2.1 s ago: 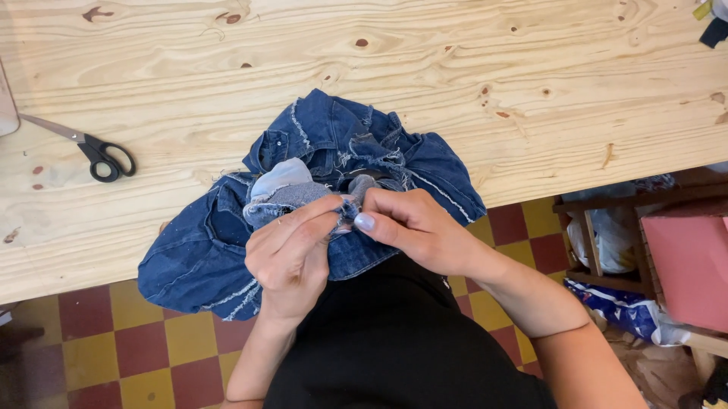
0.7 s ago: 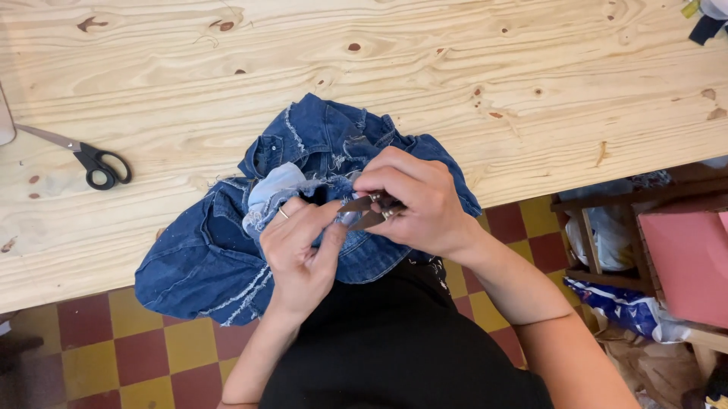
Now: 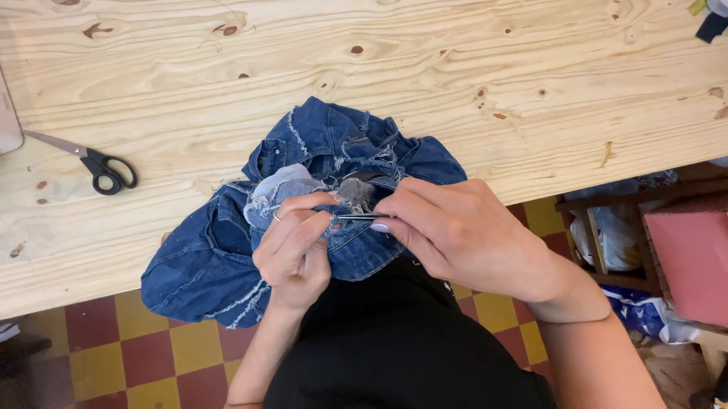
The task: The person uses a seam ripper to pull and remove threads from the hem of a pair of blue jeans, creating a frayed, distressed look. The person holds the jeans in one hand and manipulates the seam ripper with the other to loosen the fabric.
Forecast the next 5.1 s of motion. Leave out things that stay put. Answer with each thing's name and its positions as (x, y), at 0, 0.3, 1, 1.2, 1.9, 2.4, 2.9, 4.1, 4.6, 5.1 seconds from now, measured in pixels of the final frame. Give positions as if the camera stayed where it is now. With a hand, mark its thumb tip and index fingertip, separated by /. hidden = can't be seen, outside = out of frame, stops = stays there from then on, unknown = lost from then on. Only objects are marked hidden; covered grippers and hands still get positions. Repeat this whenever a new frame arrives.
blue denim jeans: (315, 191) (316, 190) (318, 190) (319, 189) (315, 188) (313, 193) (317, 201) (340, 184) stops
small metal thread snips: (366, 216) (365, 217) (368, 219) (363, 220) (366, 209) (368, 201) (360, 181) (375, 185) (373, 217) (368, 220)
left hand: (310, 217)/(332, 225) (305, 217)/(332, 225) (319, 213)/(340, 226) (310, 215)/(337, 226) (307, 216)/(321, 228) (307, 220)/(329, 232) (318, 228)/(322, 232) (343, 218)/(339, 221) (332, 222)/(341, 223) (330, 224)/(337, 224)
right hand: (383, 221)/(387, 219) (381, 220)/(388, 219) (382, 220)/(404, 225) (382, 219)/(392, 221) (340, 224)/(354, 244) (343, 211)/(349, 221) (335, 197)/(347, 213) (348, 202)/(354, 214) (387, 223)/(393, 218) (385, 225)/(391, 224)

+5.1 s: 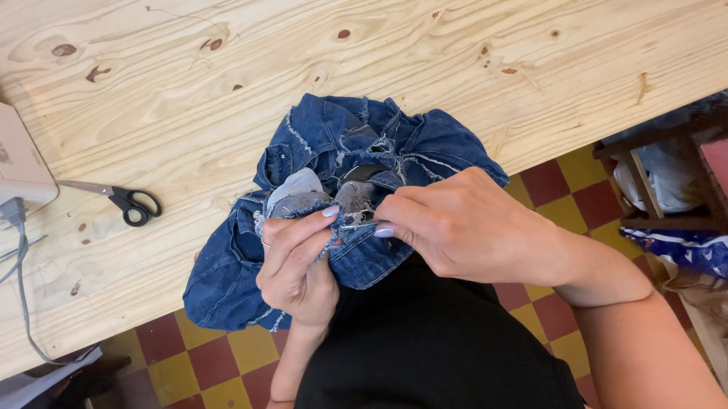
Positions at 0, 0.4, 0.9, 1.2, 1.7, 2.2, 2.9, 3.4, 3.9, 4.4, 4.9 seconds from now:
small metal thread snips: (366, 224) (367, 228) (369, 221) (369, 216) (371, 208) (374, 181) (388, 215) (381, 227) (374, 230) (387, 225) (399, 221)
left hand: (330, 234)/(336, 232) (330, 233)/(337, 233) (328, 235)/(335, 235) (330, 229)/(342, 235) (334, 222)/(342, 226) (352, 225)/(354, 227) (354, 221)/(359, 229) (344, 224)/(356, 232) (346, 220)/(355, 234) (346, 221)/(354, 231) (350, 217)/(352, 223)
right hand: (385, 225)/(391, 224) (386, 230)/(395, 227) (367, 234)/(380, 241) (352, 224)/(386, 244) (344, 219)/(360, 231) (352, 207)/(376, 215) (397, 215)/(389, 220) (398, 224)/(389, 231) (386, 224)/(380, 230) (369, 214)/(386, 240) (357, 229)/(367, 224)

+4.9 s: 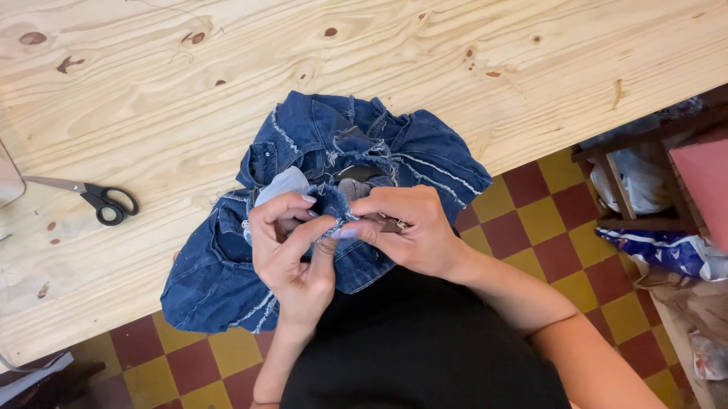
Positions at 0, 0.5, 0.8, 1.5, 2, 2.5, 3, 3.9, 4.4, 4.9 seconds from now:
small metal thread snips: (384, 219) (399, 173) (393, 172) (371, 233) (364, 229) (352, 232) (346, 234) (353, 231) (357, 229) (371, 190)
left hand: (334, 214)/(336, 221) (338, 237)/(335, 238) (363, 227)/(356, 229) (346, 233)/(337, 238) (346, 231)/(338, 233) (344, 234)/(335, 239) (323, 228)/(324, 237) (329, 233)/(336, 234) (332, 231)/(342, 236) (331, 222)/(328, 230)
right hand: (342, 227)/(352, 222) (357, 198)/(366, 209) (356, 200)/(364, 208) (377, 232)/(374, 241) (376, 230)/(373, 239) (366, 234)/(368, 244) (363, 238)/(360, 236) (365, 228)/(378, 242) (370, 224)/(365, 255) (345, 197)/(355, 206)

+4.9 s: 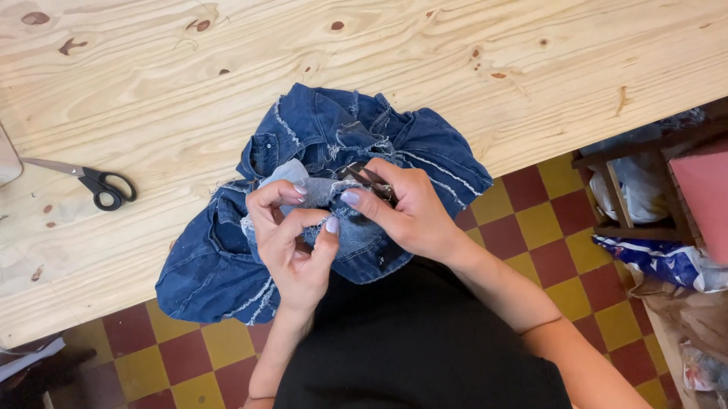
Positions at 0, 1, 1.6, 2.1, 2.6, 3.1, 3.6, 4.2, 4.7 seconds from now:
small metal thread snips: (375, 185) (391, 166) (369, 218) (374, 215) (376, 195) (378, 177) (371, 158) (371, 213) (365, 212)
left hand: (334, 215)/(330, 223) (352, 222)/(350, 225) (352, 213)/(350, 223) (350, 218)/(347, 225) (349, 219)/(349, 221) (339, 213)/(337, 222) (343, 212)/(350, 211) (343, 216)/(350, 202) (337, 218)/(344, 202)
right hand: (349, 191)/(358, 201) (387, 172)/(378, 179) (381, 224)/(376, 227) (371, 216)/(368, 230) (364, 209)/(366, 240) (346, 181)/(359, 192) (344, 177)/(361, 183) (384, 213)/(374, 213) (379, 213)/(372, 217)

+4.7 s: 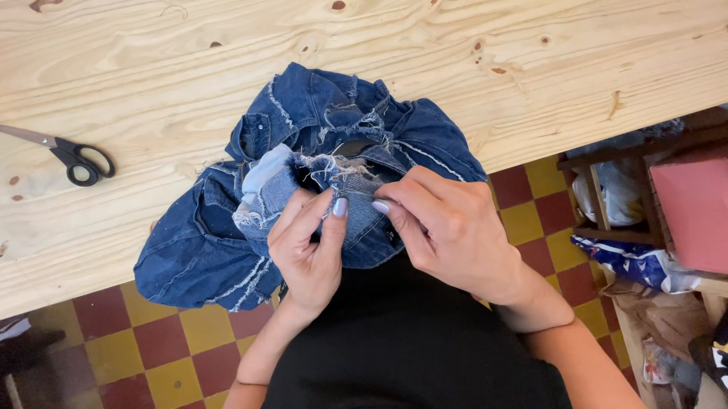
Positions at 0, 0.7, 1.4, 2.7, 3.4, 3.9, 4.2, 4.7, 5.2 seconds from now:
blue denim jeans: (309, 176) (306, 175) (301, 174) (303, 178) (310, 175) (311, 168) (312, 172) (311, 157) (317, 156)
small metal thread snips: (371, 197) (363, 196) (365, 202) (383, 138) (391, 137) (366, 137) (357, 147) (359, 187) (356, 202)
left hand: (339, 202)/(347, 186) (327, 205)/(338, 195) (331, 206)/(343, 198) (338, 209)/(342, 187) (334, 199)/(337, 193) (351, 209)/(337, 189) (340, 207)/(339, 204) (338, 213)/(332, 205) (330, 214)/(330, 208)
right hand: (386, 198)/(377, 202) (359, 196)/(358, 206) (352, 216)/(354, 198) (356, 161)/(362, 166) (366, 178)/(370, 159) (338, 180)/(348, 168) (338, 182)/(351, 183) (374, 190)/(368, 197) (377, 199)/(380, 203)

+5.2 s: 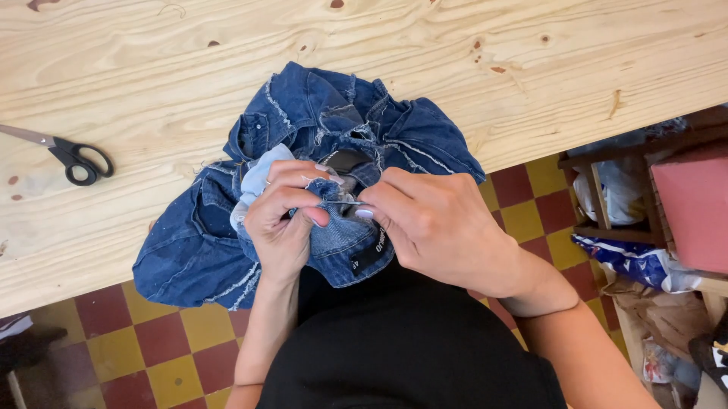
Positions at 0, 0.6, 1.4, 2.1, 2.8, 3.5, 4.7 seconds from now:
blue denim jeans: (311, 157) (305, 158) (311, 169) (308, 172) (311, 172) (302, 174) (302, 186)
small metal thread snips: (350, 203) (339, 200) (361, 186) (369, 144) (365, 182) hidden (355, 152)
left hand: (324, 216)/(324, 210) (318, 220)/(316, 210) (327, 203)/(323, 203) (348, 204)/(328, 200) (341, 194)/(338, 201) (340, 198)/(333, 205) (313, 211)/(313, 215)
right hand: (371, 201)/(374, 205) (358, 202)/(351, 201) (330, 184)/(341, 194) (339, 163)/(353, 176) (375, 186)/(385, 194) (355, 178)/(360, 203) (320, 175)/(328, 183)

